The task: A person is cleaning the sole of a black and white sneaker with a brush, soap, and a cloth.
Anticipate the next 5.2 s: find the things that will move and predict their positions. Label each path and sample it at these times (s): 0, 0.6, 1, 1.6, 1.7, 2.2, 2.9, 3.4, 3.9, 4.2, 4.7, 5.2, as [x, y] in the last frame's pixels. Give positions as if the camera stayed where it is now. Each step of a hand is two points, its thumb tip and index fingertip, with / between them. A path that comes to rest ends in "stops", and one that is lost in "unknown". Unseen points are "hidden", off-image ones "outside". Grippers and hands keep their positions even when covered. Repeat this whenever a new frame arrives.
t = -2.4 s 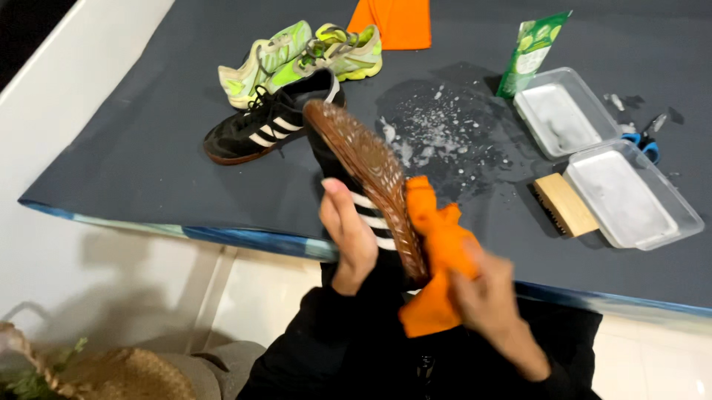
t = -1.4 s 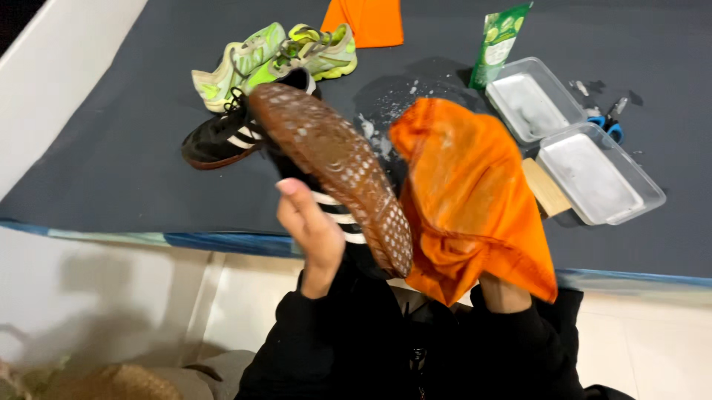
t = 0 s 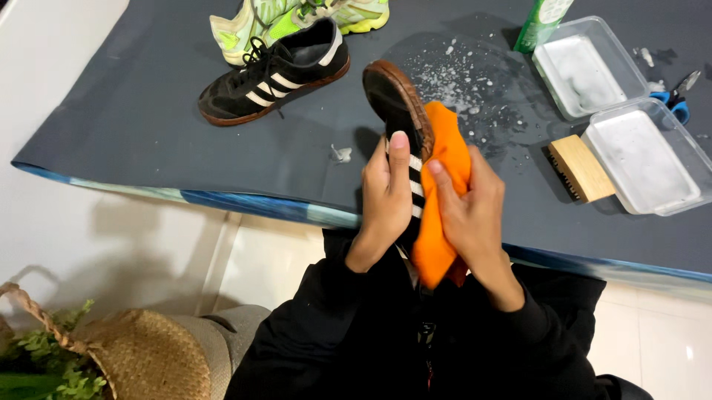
black sneaker with white stripes: [405, 150] [406, 168] [376, 145] [382, 170] [384, 166] [390, 144] [407, 122] [413, 124] [361, 167] [374, 171] [367, 183] [316, 184]
orange cleaning cloth: [443, 189] [479, 169] [433, 201] [445, 210] [447, 203] [428, 201] [440, 155] [440, 148] [437, 165] [404, 171] [409, 189] [445, 199]
left hand: [390, 144]/[405, 134] [373, 128]/[389, 117] [357, 123]/[364, 105] [335, 126]/[340, 124] [337, 123]/[341, 115] [382, 127]/[396, 122] [410, 148]/[414, 162] [409, 153]/[414, 168] [346, 139]/[346, 166] [355, 163]/[373, 182] [336, 146]/[356, 174] [279, 159]/[289, 146]
right hand: [440, 160]/[446, 169] [497, 137]/[495, 130] [434, 214]/[431, 219] [446, 196]/[444, 179] [454, 187]/[448, 171] [424, 200]/[433, 155] [434, 154]/[423, 174] [445, 140]/[429, 165] [469, 134]/[435, 161] [410, 141]/[389, 160] [397, 151]/[399, 153] [473, 169]/[453, 161]

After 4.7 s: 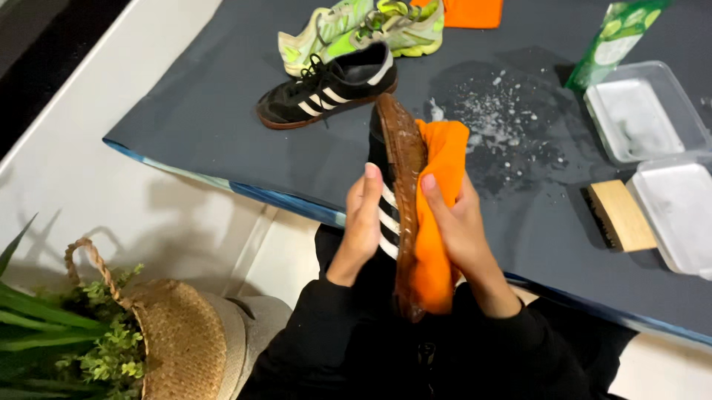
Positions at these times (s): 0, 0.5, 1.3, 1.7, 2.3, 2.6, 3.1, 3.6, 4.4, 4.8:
black sneaker with white stripes: [396, 200] [351, 194] [377, 176] [386, 177] [410, 158] [405, 161] [409, 154] [362, 175] [277, 229] [269, 246]
orange cleaning cloth: [437, 211] [471, 226] [437, 279] [437, 277] [469, 258] [462, 263] [457, 254] [444, 226] [312, 220] [299, 226]
left hand: [373, 162]/[388, 190] [320, 168]/[330, 156] [389, 171]/[369, 158] [408, 250]/[381, 234] [444, 250]/[432, 238] [445, 265]/[413, 235] [424, 246]/[396, 245] [396, 250]/[373, 239] [288, 230]/[292, 225] [287, 245]/[273, 235]
right hand: [430, 174]/[433, 176] [501, 201]/[485, 190] [438, 220]/[425, 222] [429, 217]/[403, 212] [442, 196]/[417, 193] [442, 202]/[412, 197] [446, 190]/[423, 197] [429, 167]/[417, 158] [333, 223]/[328, 227] [317, 224]/[314, 220]

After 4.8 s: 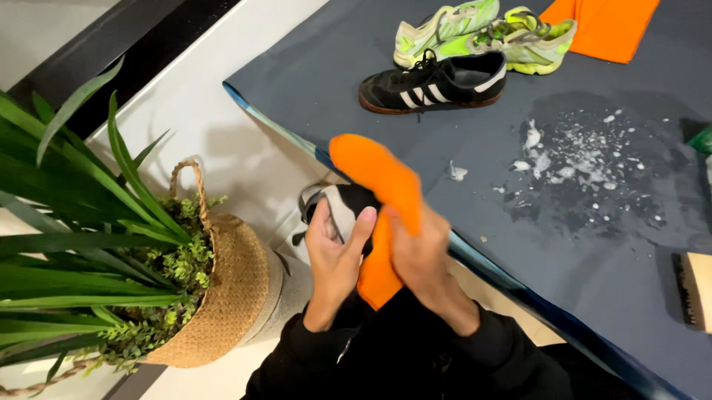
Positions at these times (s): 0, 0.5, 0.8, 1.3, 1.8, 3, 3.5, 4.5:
black sneaker with white stripes: [345, 211] [346, 136] [353, 135] [377, 137] [384, 131] stops
orange cleaning cloth: [384, 200] [537, 210] [575, 233] outside [700, 280] [510, 191] [553, 186] [553, 150]
left hand: [368, 213]/[355, 202] [414, 128]/[404, 125] [429, 152]/[423, 102] [451, 149]/[465, 108] [513, 177]/[515, 147] [414, 131]/[428, 140] [448, 158]/[454, 163] [596, 240]/[567, 215]
right hand: [400, 203]/[397, 199] [608, 209]/[587, 225] [674, 228]/[640, 227] outside outside [434, 187]/[438, 165] [487, 155]/[498, 138] [506, 134]/[505, 113]

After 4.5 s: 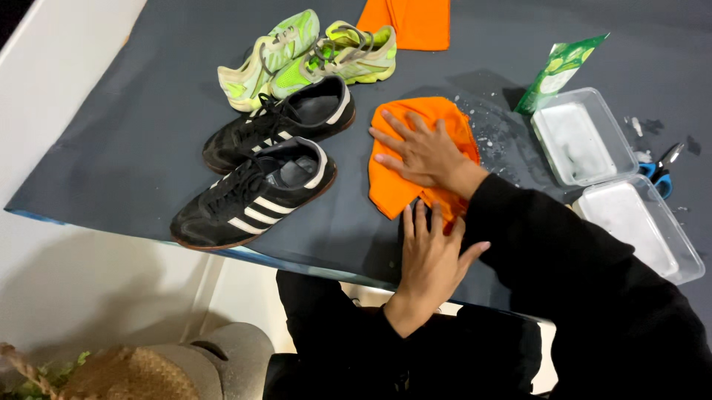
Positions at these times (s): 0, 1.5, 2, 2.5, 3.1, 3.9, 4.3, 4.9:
orange cleaning cloth: [423, 156] [457, 160] [452, 180] [452, 182] [438, 191] [496, 177] [433, 187] [403, 193]
left hand: [488, 242]/[457, 220] [444, 190]/[436, 183] [458, 208]/[440, 178] [451, 221]/[450, 180] [428, 237]/[402, 170] [402, 229]/[376, 185] [379, 223]/[356, 180] [340, 209]/[317, 172]
right hand: [377, 156]/[368, 131] [460, 151]/[483, 162] [470, 172]/[471, 184] [463, 200]/[467, 193] [431, 236]/[450, 167] [496, 209]/[482, 183] [409, 212]/[421, 189] [394, 220]/[381, 198]

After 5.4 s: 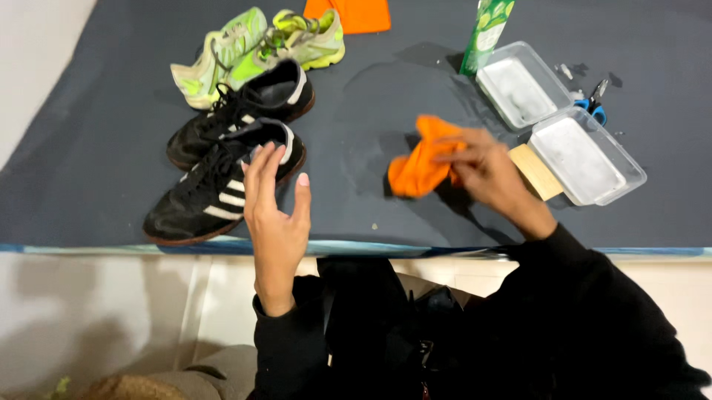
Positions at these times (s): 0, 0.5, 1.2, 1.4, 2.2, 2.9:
orange cleaning cloth: [428, 158] [400, 196] [370, 164] [407, 192] [470, 165] outside
left hand: [304, 177]/[285, 149] [282, 193]/[266, 168] [285, 202]/[272, 181] [288, 203]/[275, 183] [356, 208]/[352, 186] [427, 192]/[428, 172]
right hand: [447, 170]/[425, 165] [427, 196]/[404, 200] [383, 179]/[363, 179] [421, 186]/[404, 192] [496, 164]/[467, 140] outside

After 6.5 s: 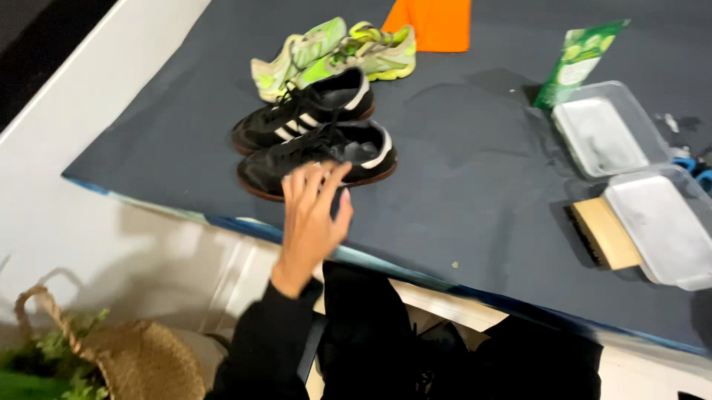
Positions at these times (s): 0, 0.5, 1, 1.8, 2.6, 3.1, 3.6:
black sneaker with white stripes: [317, 158] [351, 128] [384, 159] [367, 190] [369, 196] [386, 198] [381, 205]
wooden scrub brush: [605, 233] [605, 233] [605, 233] [605, 233] [610, 204] outside outside
left hand: [347, 193]/[351, 174] [360, 128]/[354, 122] [362, 111]/[354, 109] [341, 161]/[338, 165] [340, 159]/[348, 155] [349, 171]/[359, 162] [338, 174]/[345, 155]

